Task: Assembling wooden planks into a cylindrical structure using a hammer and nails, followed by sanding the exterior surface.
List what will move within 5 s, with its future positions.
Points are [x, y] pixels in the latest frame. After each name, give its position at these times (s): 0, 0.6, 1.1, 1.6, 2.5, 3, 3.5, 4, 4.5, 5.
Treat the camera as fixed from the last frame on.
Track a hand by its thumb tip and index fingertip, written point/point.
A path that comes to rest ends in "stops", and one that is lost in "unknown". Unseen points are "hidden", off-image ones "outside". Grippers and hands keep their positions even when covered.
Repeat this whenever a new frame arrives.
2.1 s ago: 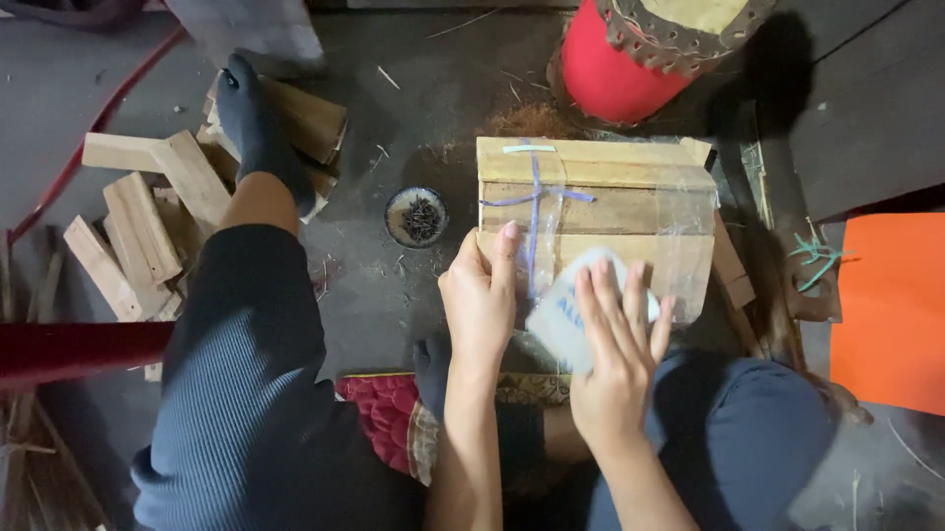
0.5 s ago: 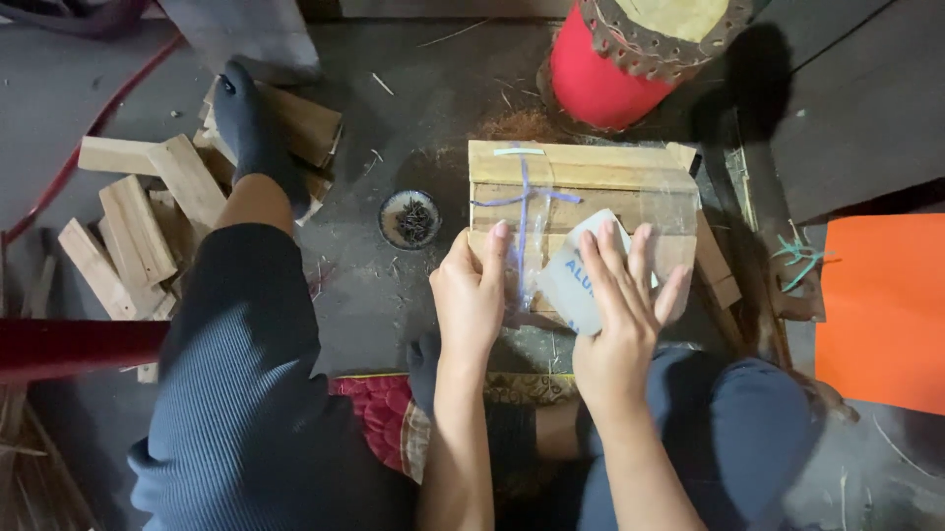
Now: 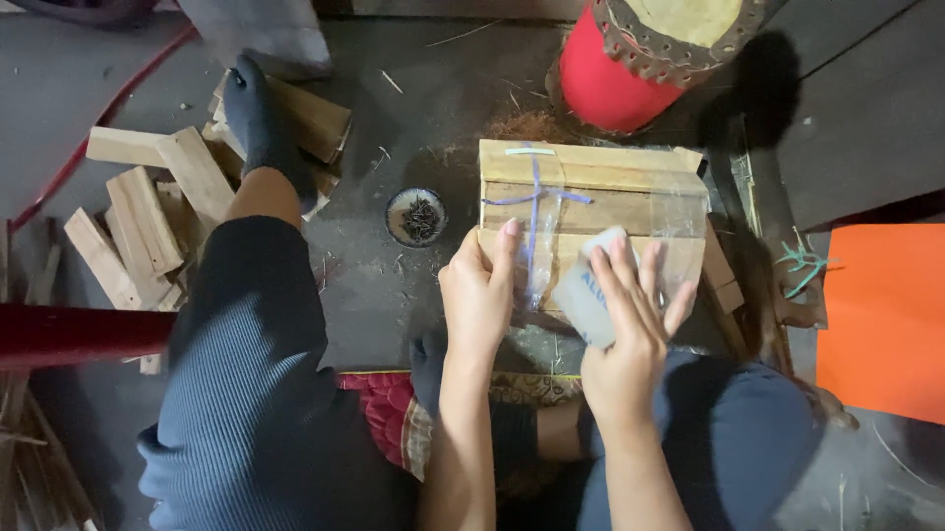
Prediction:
folded white sandpaper with blue lettering: [602, 286] [599, 284] [592, 301] [582, 334] [583, 279] [582, 314] [592, 338] [598, 312] [587, 281] [579, 279]
right hand: [601, 325]/[591, 253] [595, 317]/[581, 255] [594, 329]/[580, 273] [573, 350]/[571, 305] [581, 285]/[570, 244] [586, 336]/[574, 285] [584, 355]/[578, 313] [594, 332]/[585, 288] [593, 292]/[569, 249] [579, 313]/[566, 250]

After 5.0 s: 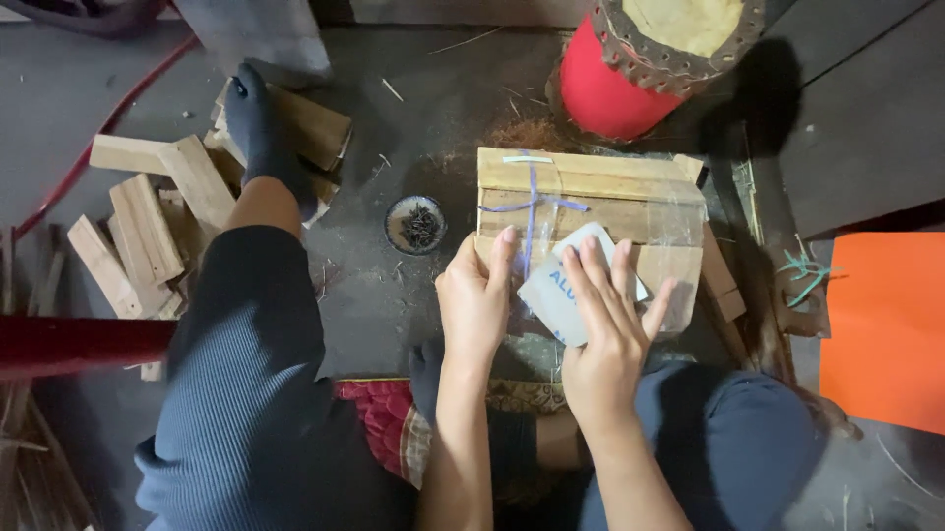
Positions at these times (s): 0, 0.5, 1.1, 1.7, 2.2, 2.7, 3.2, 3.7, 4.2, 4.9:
folded white sandpaper with blue lettering: [579, 283] [587, 300] [587, 292] [591, 284] [594, 297] [590, 319] [587, 331] [585, 321] [589, 291] [593, 320]
right hand: [578, 318]/[565, 254] [590, 330]/[575, 271] [591, 309]/[572, 260] [591, 321]/[578, 253] [594, 334]/[581, 266] [591, 354]/[578, 291] [589, 342]/[573, 301] [584, 329]/[570, 291] [584, 319]/[577, 267] [592, 343]/[580, 294]

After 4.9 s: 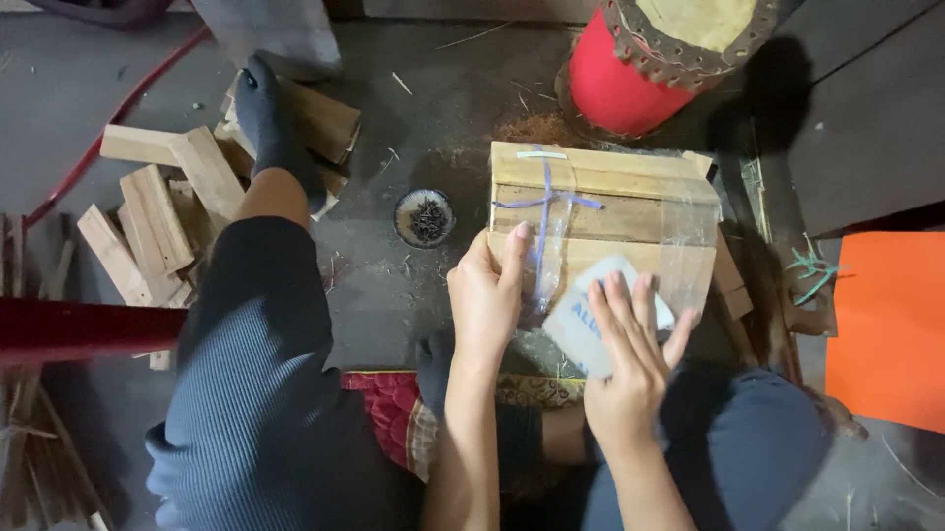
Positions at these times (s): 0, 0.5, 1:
folded white sandpaper with blue lettering: [604, 317] [615, 278] [607, 293]
right hand: [602, 341]/[591, 291] [611, 314]/[601, 249] [613, 309]/[593, 263]

